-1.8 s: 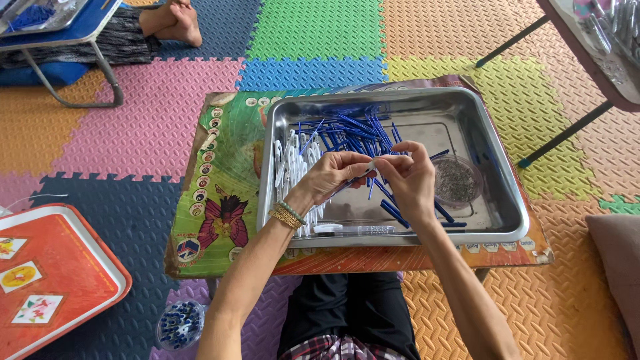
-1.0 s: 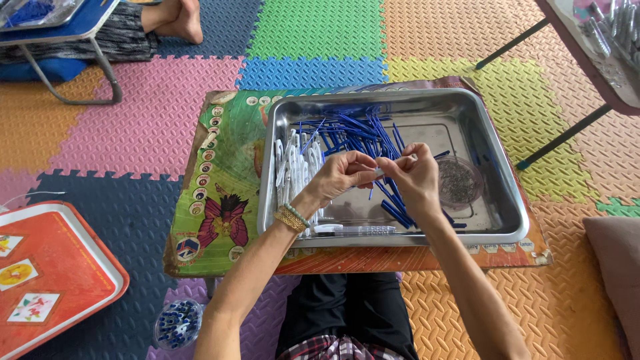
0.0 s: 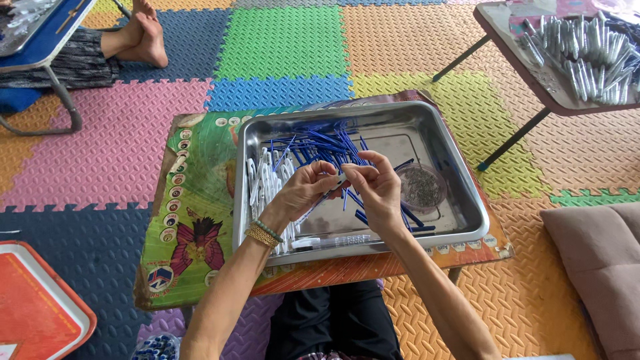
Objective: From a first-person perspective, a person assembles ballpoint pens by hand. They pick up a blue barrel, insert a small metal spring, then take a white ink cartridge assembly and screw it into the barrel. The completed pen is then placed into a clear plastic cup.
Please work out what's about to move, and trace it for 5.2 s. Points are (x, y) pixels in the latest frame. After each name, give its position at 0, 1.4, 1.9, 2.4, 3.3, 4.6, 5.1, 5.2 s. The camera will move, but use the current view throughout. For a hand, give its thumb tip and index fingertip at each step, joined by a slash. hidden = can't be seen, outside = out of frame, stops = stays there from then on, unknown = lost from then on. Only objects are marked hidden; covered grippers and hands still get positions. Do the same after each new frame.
left hand: (338, 179)/(337, 171) (339, 183)/(349, 168) (340, 179)/(347, 168) (338, 174)/(345, 164) (341, 182)/(347, 172) (345, 184)/(352, 177) stops
right hand: (347, 173)/(358, 152) (355, 161)/(360, 154) (354, 159)/(356, 150) (349, 166)/(352, 159) (346, 172)/(357, 159) (362, 170)/(366, 167) stops

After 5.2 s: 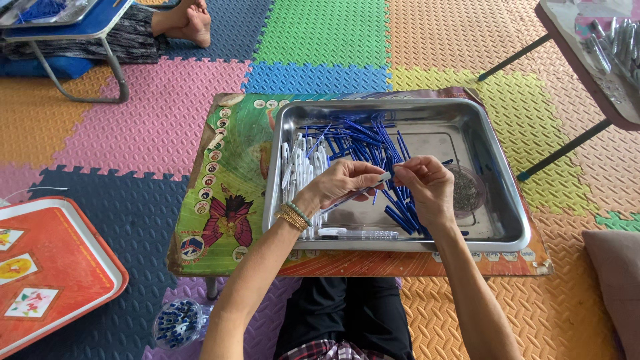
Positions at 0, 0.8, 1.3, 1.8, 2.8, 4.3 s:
blue ink refill: (364, 188) (360, 188) hidden hidden hidden (384, 167)
right hand: (399, 169)/(404, 163) (395, 172)/(401, 164) (389, 171)/(405, 158) (391, 165)/(405, 163) (396, 175)/(403, 167) (418, 144)/(423, 139)

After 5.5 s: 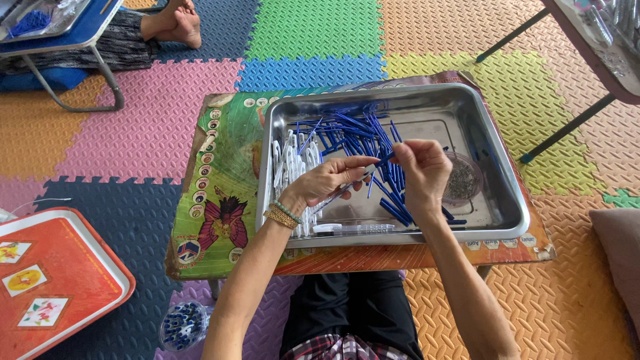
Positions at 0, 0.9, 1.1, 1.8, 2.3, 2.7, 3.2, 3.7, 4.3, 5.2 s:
blue ink refill: (372, 167) (364, 171) (364, 167) (370, 159) (361, 170) (349, 181) (350, 181) (353, 184) hidden hidden
right hand: (398, 143)/(404, 142) (389, 144)/(394, 135) (388, 138)/(397, 133) (396, 127)/(403, 122) (383, 138)/(391, 133) (372, 155)/(373, 152) (376, 150)/(375, 153) (374, 156)/(375, 159) (375, 160)/(391, 155) (379, 154)/(379, 147)

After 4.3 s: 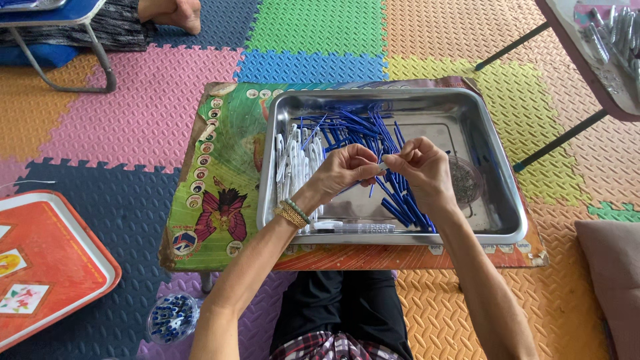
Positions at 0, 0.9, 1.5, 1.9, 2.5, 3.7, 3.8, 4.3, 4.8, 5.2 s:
left hand: (378, 170)/(378, 159) (377, 162)/(372, 154) (374, 163)/(370, 156) (378, 158)/(381, 154) (369, 156)/(374, 156) (373, 168)/(379, 162) (375, 170)/(379, 162) (374, 172)/(378, 163) stops
right hand: (384, 159)/(400, 155) (388, 154)/(390, 147) (391, 161)/(399, 148) (389, 155)/(412, 138) (389, 144)/(401, 137) (399, 144)/(419, 134) (396, 145)/(416, 137) (393, 150)/(408, 139) (391, 152)/(406, 149) (388, 150)/(402, 148)

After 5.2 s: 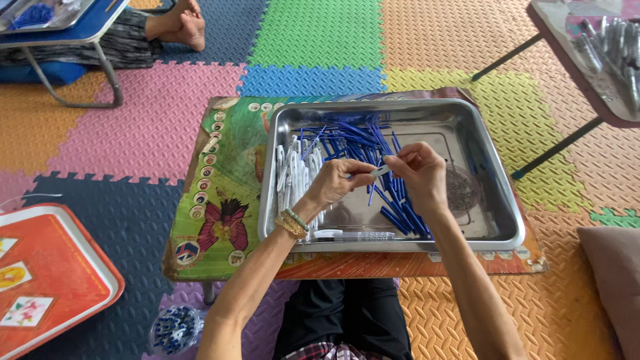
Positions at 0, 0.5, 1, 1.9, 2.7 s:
left hand: (376, 180)/(376, 169) (377, 181)/(377, 170) (368, 175)/(369, 169) (372, 178)/(373, 168) (367, 168)/(371, 165)
right hand: (384, 157)/(398, 154) (387, 159)/(391, 162) (390, 157)/(395, 149) (386, 159)/(393, 157) (382, 151)/(391, 142)

